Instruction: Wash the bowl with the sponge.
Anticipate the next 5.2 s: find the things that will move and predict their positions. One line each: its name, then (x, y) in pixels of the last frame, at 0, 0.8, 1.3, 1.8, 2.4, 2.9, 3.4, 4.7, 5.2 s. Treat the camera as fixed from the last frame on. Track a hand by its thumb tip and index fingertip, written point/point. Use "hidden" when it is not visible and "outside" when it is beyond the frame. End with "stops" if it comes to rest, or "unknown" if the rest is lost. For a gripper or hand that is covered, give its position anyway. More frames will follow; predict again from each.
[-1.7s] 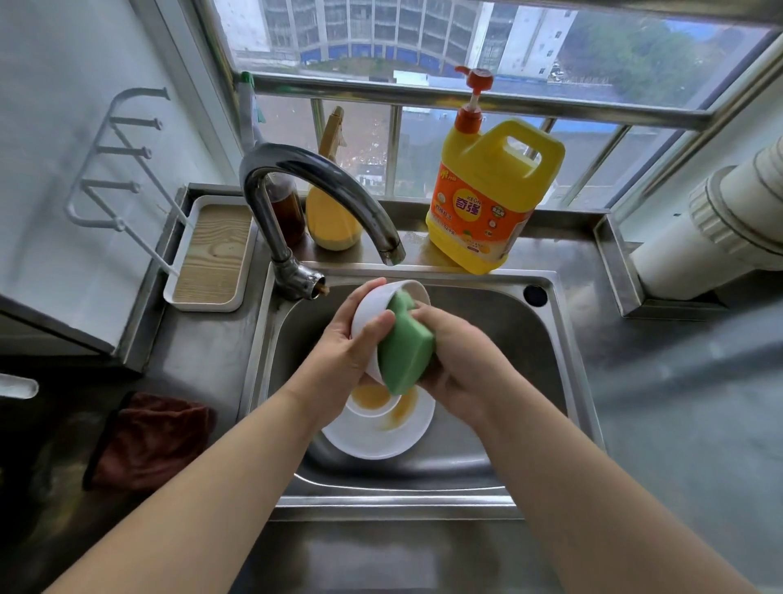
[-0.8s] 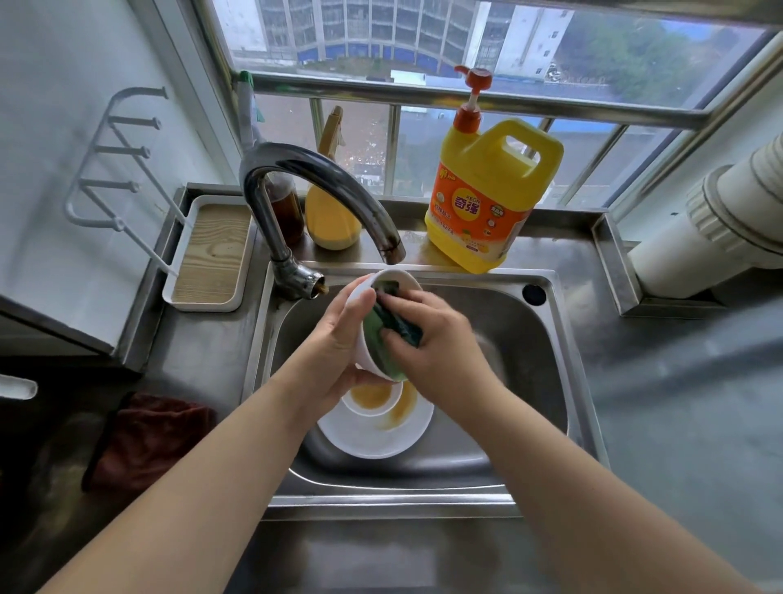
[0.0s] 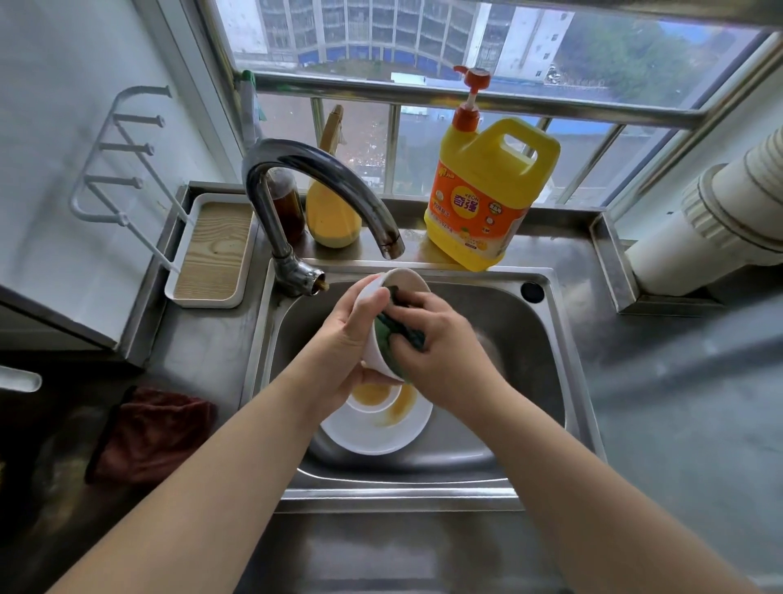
small white bowl: (387, 318) (392, 323) (370, 320) (411, 346) (423, 344) (450, 334) (410, 340) (404, 334) (417, 365)
green sponge: (394, 332) (399, 353) (438, 378) (432, 398) (476, 321) (469, 294) (439, 299) (457, 332) (444, 320)
left hand: (391, 293)/(403, 285) (402, 308)/(399, 285) (348, 284)/(364, 301) (377, 312)/(364, 286) (412, 325)/(415, 335) (439, 322)/(439, 332) (414, 314)/(424, 323) (374, 327)/(383, 321) (411, 335)/(411, 344)
right hand: (390, 336)/(374, 302) (400, 350)/(380, 337) (446, 380)/(415, 329) (451, 390)/(441, 387) (482, 342)/(457, 293) (466, 294)/(461, 264) (421, 319)/(421, 275) (457, 316)/(434, 308) (438, 327)/(430, 278)

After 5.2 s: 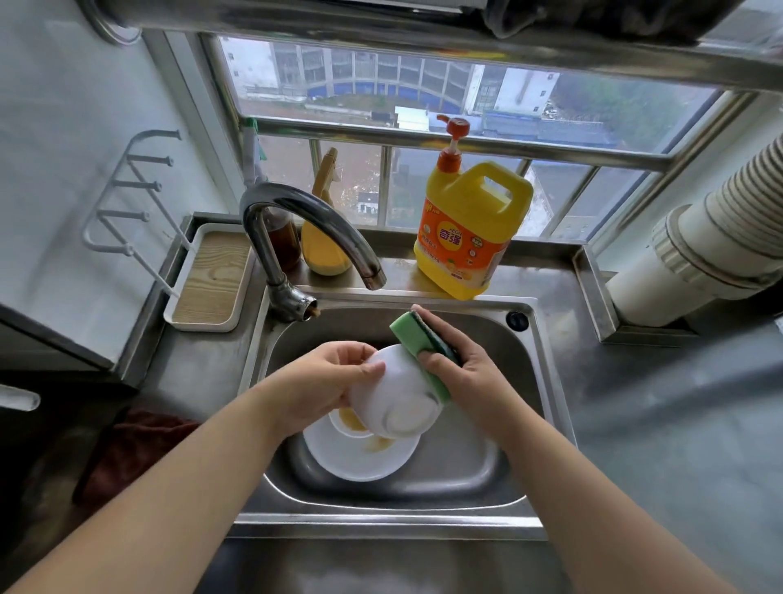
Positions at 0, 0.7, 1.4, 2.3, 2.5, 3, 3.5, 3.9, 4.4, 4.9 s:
small white bowl: (396, 391) (393, 371) (369, 369) (390, 372) (396, 387) (400, 368) (391, 371) (393, 361) (390, 352) (388, 383)
green sponge: (423, 348) (426, 333) (398, 328) (440, 341) (418, 338) (432, 321) (416, 325) (428, 327) (442, 357) (426, 343)
left hand: (391, 362)/(391, 370) (391, 361)/(389, 367) (374, 354)/(377, 362) (354, 370)/(380, 360) (387, 358)/(392, 368) (398, 354)/(396, 366) (396, 352)/(400, 363) (392, 345)/(389, 357) (360, 348)/(362, 356) (369, 358)/(387, 370)
right hand: (418, 354)/(410, 308) (425, 329)/(427, 301) (388, 335)/(397, 294) (432, 334)/(425, 308) (412, 344)/(403, 302) (433, 323)/(432, 301) (414, 333)/(418, 295) (426, 325)/(433, 292) (439, 337)/(421, 328) (420, 340)/(417, 308)

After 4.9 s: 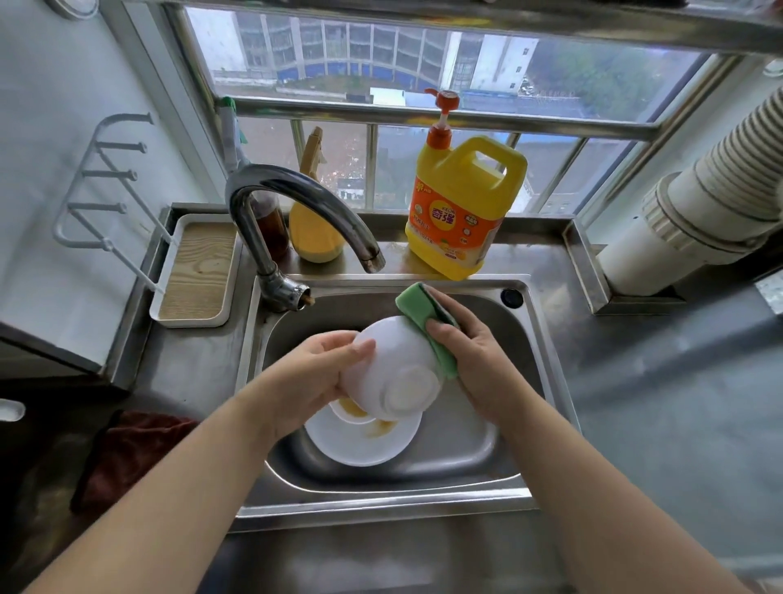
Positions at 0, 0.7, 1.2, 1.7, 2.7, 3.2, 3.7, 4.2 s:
small white bowl: (393, 367) (397, 357) (393, 352) (393, 347) (398, 349) (402, 333) (402, 334) (377, 341)
green sponge: (428, 325) (433, 313) (425, 309) (423, 312) (424, 307) (432, 296) (431, 295) (416, 333)
left hand: (373, 343)/(390, 354) (386, 354)/(392, 356) (390, 350)/(390, 355) (394, 340)/(390, 346) (396, 326)/(408, 334) (386, 319)/(398, 327) (384, 325)/(398, 326) (363, 319)/(382, 320)
right hand: (422, 322)/(418, 289) (433, 314)/(427, 301) (423, 308)/(423, 292) (425, 309)/(427, 281) (420, 314)/(418, 272) (430, 295)/(429, 274) (427, 294)/(420, 278) (408, 358)/(409, 320)

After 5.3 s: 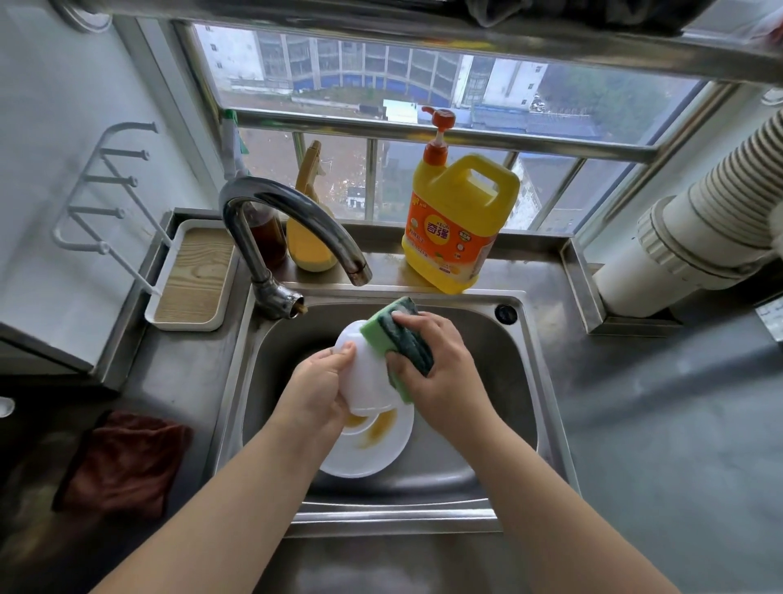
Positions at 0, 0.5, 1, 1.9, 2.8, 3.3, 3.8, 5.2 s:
small white bowl: (366, 367) (371, 367) (363, 376) (410, 367) (451, 364) (439, 362) stops
green sponge: (398, 343) (423, 342) (412, 383) (436, 439) (447, 422) (441, 412) (403, 411) (411, 411)
small white bowl: (356, 421) (356, 421) (356, 421) (356, 421) (356, 421) (356, 421) (349, 404) (357, 377)
left hand: (351, 345)/(370, 348) (349, 344)/(368, 344) (345, 354)/(363, 355) (396, 402)/(403, 391) (349, 416)/(348, 402) (324, 416)/(319, 411) (328, 410)/(325, 406) (373, 404)/(342, 361)
right hand: (392, 355)/(396, 314) (413, 358)/(419, 318) (410, 413)/(407, 375) (433, 443)/(418, 401) (435, 420)/(454, 393) (434, 414)/(445, 379) (394, 414)/(402, 385) (403, 416)/(414, 386)

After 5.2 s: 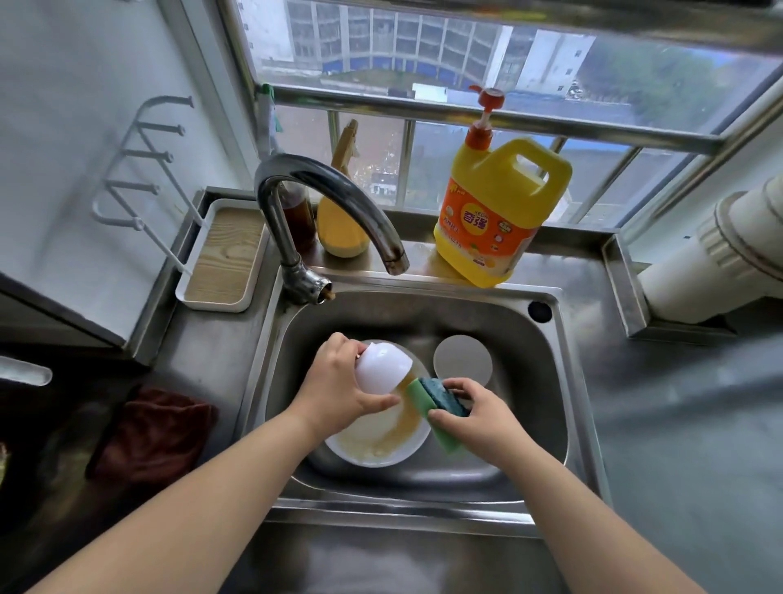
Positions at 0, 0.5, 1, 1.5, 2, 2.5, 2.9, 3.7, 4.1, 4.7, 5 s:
green sponge: (437, 407) (416, 403) (398, 368) (396, 393) (422, 392) (413, 387) (412, 386) (416, 368) (412, 386) (412, 387) (414, 372)
small white bowl: (383, 369) (387, 376) (395, 347) (394, 357) (408, 357) (408, 342) (409, 344) (405, 337) (399, 344) (398, 338) (407, 334)
left hand: (399, 397)/(368, 351) (397, 384)/(377, 366) (384, 343)/(381, 344) (386, 343)/(382, 356) (393, 366)/(397, 353) (405, 338)/(401, 335) (411, 353)/(411, 338) (412, 354)/(409, 337) (403, 327)/(410, 345) (405, 324)/(390, 331) (402, 321)/(391, 313)
right hand: (428, 411)/(440, 381) (404, 408)/(407, 368) (407, 387)/(390, 368) (378, 402)/(373, 362) (404, 360)/(401, 350) (403, 383)/(382, 366) (406, 358)/(405, 336) (408, 338)/(401, 322) (392, 377)/(371, 357) (393, 372)/(373, 356) (403, 347)/(399, 322)

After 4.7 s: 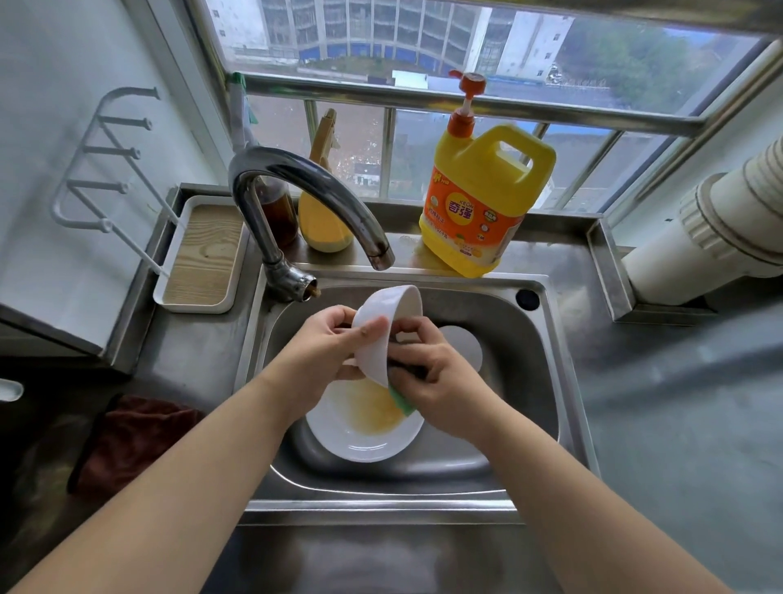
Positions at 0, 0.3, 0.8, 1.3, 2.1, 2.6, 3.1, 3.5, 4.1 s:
green sponge: (403, 382) (405, 367) (408, 380) (411, 374) (410, 389) (405, 375) (402, 378) (405, 393) (392, 395)
small white bowl: (387, 333) (396, 329) (395, 335) (400, 327) (400, 337) (403, 333) (396, 344) stops
left hand: (393, 319)/(378, 326) (390, 316)/(379, 308) (406, 332)/(401, 335) (407, 345)/(405, 326) (406, 331)/(402, 343) (403, 352)/(392, 337) (390, 332)/(392, 342) (395, 341)/(391, 344) (387, 345)/(388, 329)
right hand: (383, 369)/(362, 353) (393, 342)/(387, 316) (390, 376)/(366, 359) (393, 347)/(385, 326) (395, 375)/(373, 357) (394, 352)/(388, 326) (397, 363)/(383, 337) (388, 383)/(369, 361) (384, 399)/(361, 372)

